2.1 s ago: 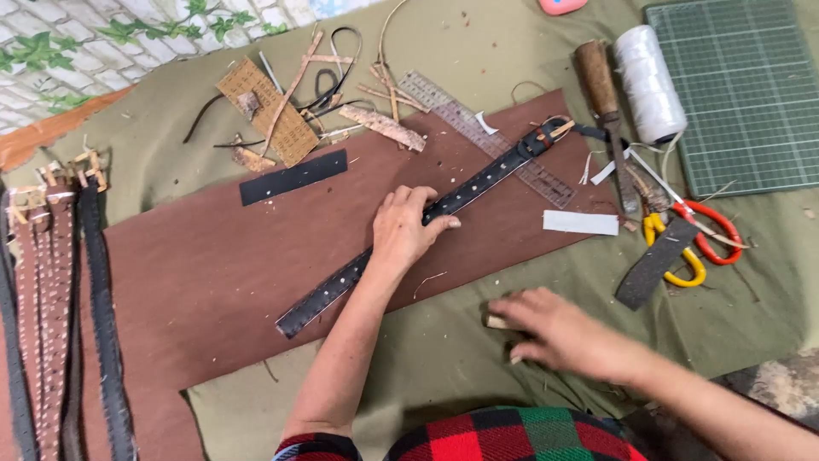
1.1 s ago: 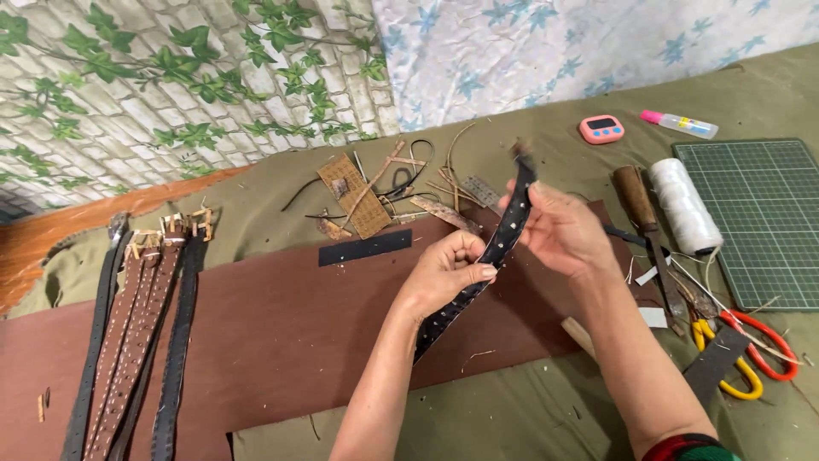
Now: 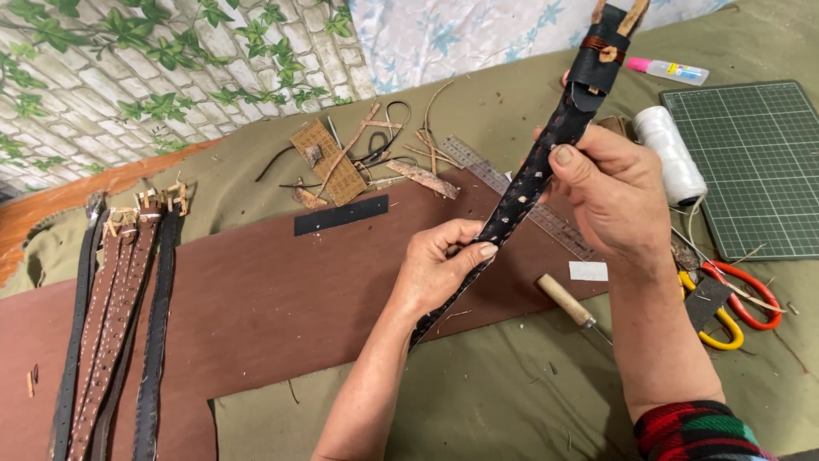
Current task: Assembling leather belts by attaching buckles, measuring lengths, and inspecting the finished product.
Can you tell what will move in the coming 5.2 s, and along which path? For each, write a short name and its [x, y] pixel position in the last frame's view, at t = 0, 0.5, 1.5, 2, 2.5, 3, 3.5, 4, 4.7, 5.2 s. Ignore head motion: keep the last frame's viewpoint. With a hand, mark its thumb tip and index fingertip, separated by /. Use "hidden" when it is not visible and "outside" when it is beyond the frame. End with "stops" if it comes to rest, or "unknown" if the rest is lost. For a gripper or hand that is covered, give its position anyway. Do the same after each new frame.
black studded leather belt with wooden buckle: [499, 228] [481, 230] [458, 255] [466, 238] [480, 240] stops
left hand: [492, 249]/[494, 236] [480, 236]/[482, 220] [442, 191]/[433, 160] [439, 192]/[433, 172] [464, 199]/[462, 181] [468, 203]/[462, 179] [467, 205]/[462, 184] [465, 199]/[459, 177] [466, 201]/[464, 180] [463, 199]/[460, 184]
right hand: [555, 153]/[538, 141] [520, 172]/[502, 154] [459, 224]/[444, 207] [473, 205]/[476, 177] [488, 190]/[491, 165] [476, 203]/[488, 166] [475, 203]/[485, 168] [471, 201]/[480, 169] stops

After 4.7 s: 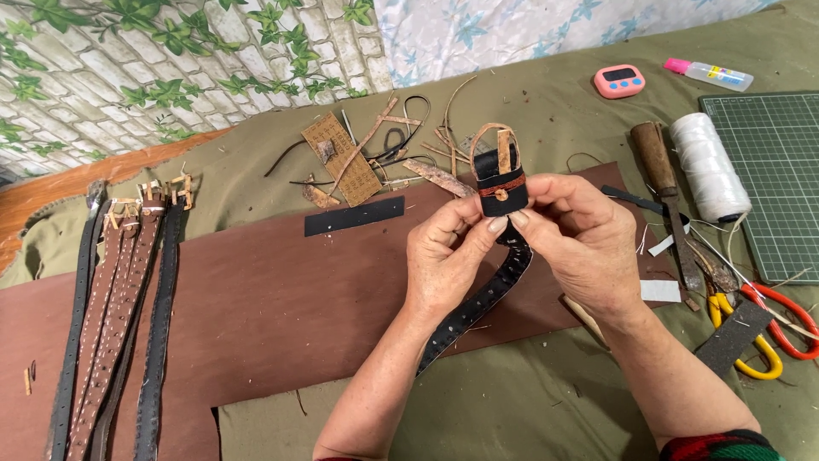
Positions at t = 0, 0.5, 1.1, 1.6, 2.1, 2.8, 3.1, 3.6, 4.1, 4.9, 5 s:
black studded leather belt with wooden buckle: [516, 261] [515, 261] [515, 261] [515, 262] [515, 263] [513, 264] [513, 265] [515, 269] [535, 264] stops
left hand: [504, 217]/[502, 194] [499, 215]/[497, 197] [505, 215]/[501, 201] [502, 216]/[500, 203] [497, 219]/[498, 210] [495, 217]/[497, 217] [496, 219]/[497, 214] [516, 230]/[516, 217] [538, 245]/[534, 238] [541, 245]/[539, 234] [542, 244]/[538, 232]
right hand: [507, 216]/[515, 183] [506, 216]/[515, 182] [508, 212]/[515, 184] [509, 214]/[514, 187] [512, 214]/[515, 190] [513, 210]/[515, 189] [509, 208]/[512, 189] [559, 198]/[557, 174] [561, 205]/[571, 182] [559, 195]/[562, 195] [558, 195]/[565, 195]

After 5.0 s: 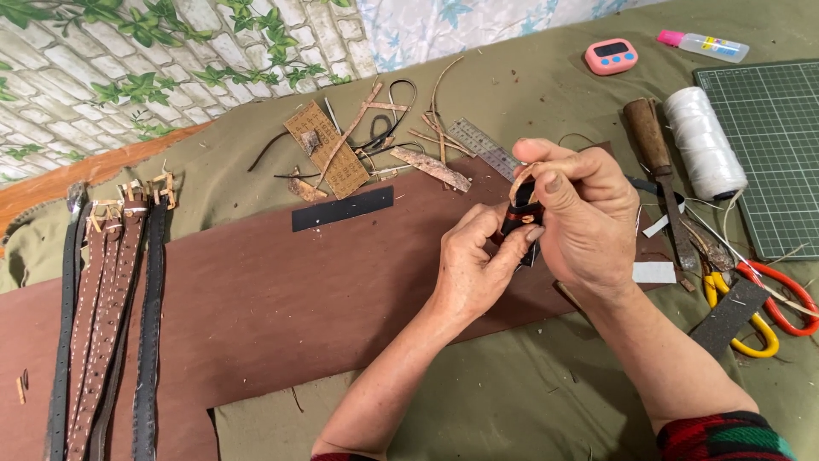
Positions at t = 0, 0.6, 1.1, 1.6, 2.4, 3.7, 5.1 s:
black studded leather belt with wooden buckle: [527, 251] [517, 257] [499, 225] [499, 264] [492, 271] stops
left hand: [532, 231]/[528, 219] [517, 226]/[512, 228] [510, 219]/[508, 213] [483, 203]/[481, 198] [483, 205]/[474, 200] [478, 203]/[493, 199] [452, 201]/[472, 208]
right hand: [547, 181]/[554, 181] [519, 195]/[528, 204] [524, 166]/[521, 181] [492, 198]/[497, 185] [489, 202]/[492, 193] [500, 191]/[503, 189] [497, 205]/[495, 191]

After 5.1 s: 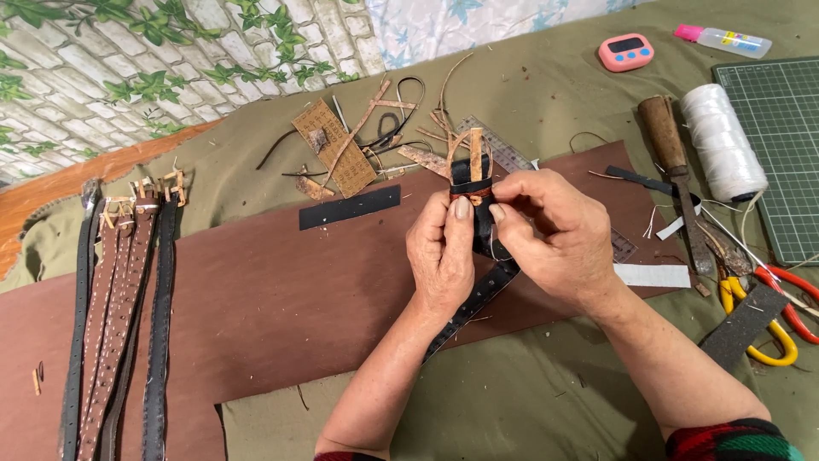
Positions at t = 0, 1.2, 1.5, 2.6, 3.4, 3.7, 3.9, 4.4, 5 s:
black studded leather belt with wooden buckle: [499, 273] [508, 269] [510, 265] [502, 272] [505, 270] [505, 269] [503, 270] [514, 259] [521, 256]
left hand: [457, 202]/[478, 208] [454, 199]/[474, 205] [467, 199]/[471, 210] [462, 195]/[449, 204] [470, 192]/[461, 195] [470, 194]/[455, 164] [465, 192]/[455, 175] [516, 206]/[505, 190] [508, 214]/[502, 200]
right hand: [503, 206]/[502, 192] [493, 201]/[493, 182] [486, 201]/[487, 181] [473, 206]/[471, 193] [474, 201]/[474, 186] [473, 207]/[475, 189] [471, 212]/[469, 194] [520, 177]/[510, 161] [518, 170]/[491, 165]

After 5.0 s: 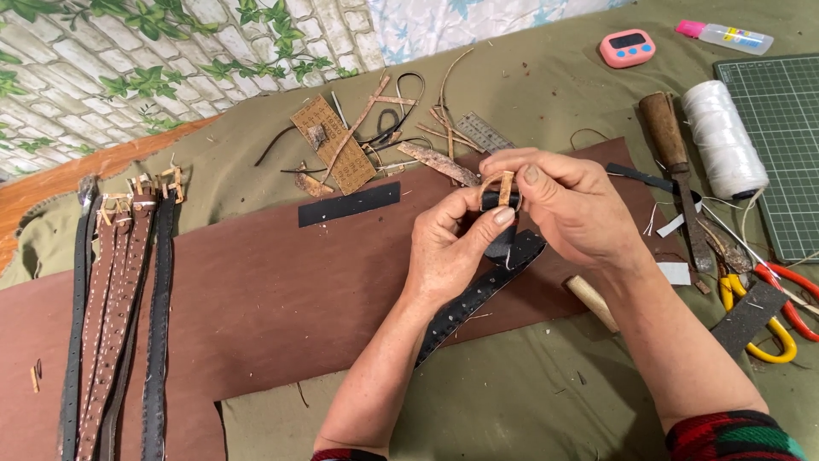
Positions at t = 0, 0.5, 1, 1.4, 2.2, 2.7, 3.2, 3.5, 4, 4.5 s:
black studded leather belt with wooden buckle: [522, 254] [505, 265] [518, 248] [513, 248] [535, 226] [472, 243] [459, 256] [457, 263] [444, 271] [453, 266]
left hand: [510, 211]/[504, 197] [464, 182]/[455, 166] [517, 215]/[492, 156] [510, 209]/[481, 155] [537, 248]/[533, 239] [461, 282]/[454, 280] [442, 281]/[439, 285] [445, 285]/[443, 289] [405, 325]/[405, 327] [330, 323]/[325, 315]
right hand: [520, 167]/[493, 161] [472, 221]/[463, 192] [511, 173]/[495, 162] [532, 165]/[511, 154] [610, 112]/[611, 109] [546, 121]/[555, 131] [538, 153]/[545, 152] [481, 232]/[483, 199] [453, 315]/[447, 255] [447, 315]/[445, 254]

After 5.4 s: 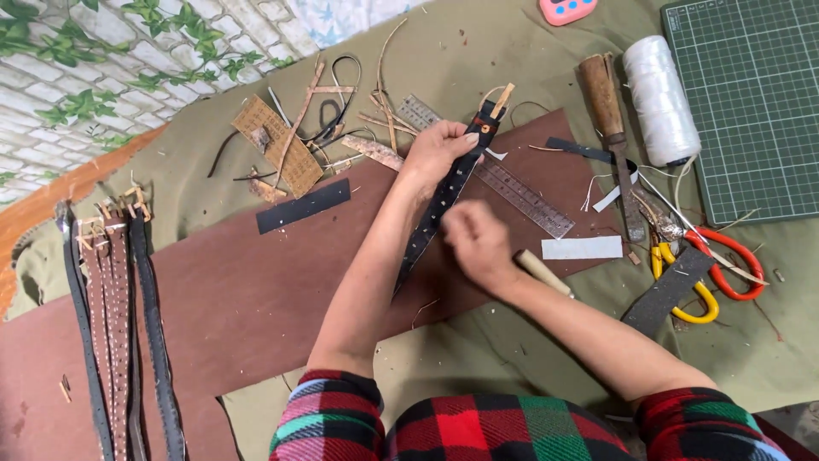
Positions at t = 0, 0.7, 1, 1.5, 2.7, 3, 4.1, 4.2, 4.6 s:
black studded leather belt with wooden buckle: [429, 224] [440, 237] [435, 250] [436, 250] [290, 289] [183, 333] [183, 329] [182, 331] [180, 343]
left hand: [479, 137]/[472, 135] [483, 151]/[486, 150] [477, 159]/[482, 159] [475, 163]/[474, 155] [251, 220]/[248, 213] [91, 263]/[87, 266] [230, 380]/[208, 381] [226, 383]/[207, 380] [229, 394]/[195, 401]
right hand: [451, 215]/[449, 215] [510, 147]/[500, 147] [505, 152]/[497, 153] [499, 157]/[490, 159] [480, 163]/[472, 169] [482, 162]/[474, 171] [484, 172]/[489, 166] stops

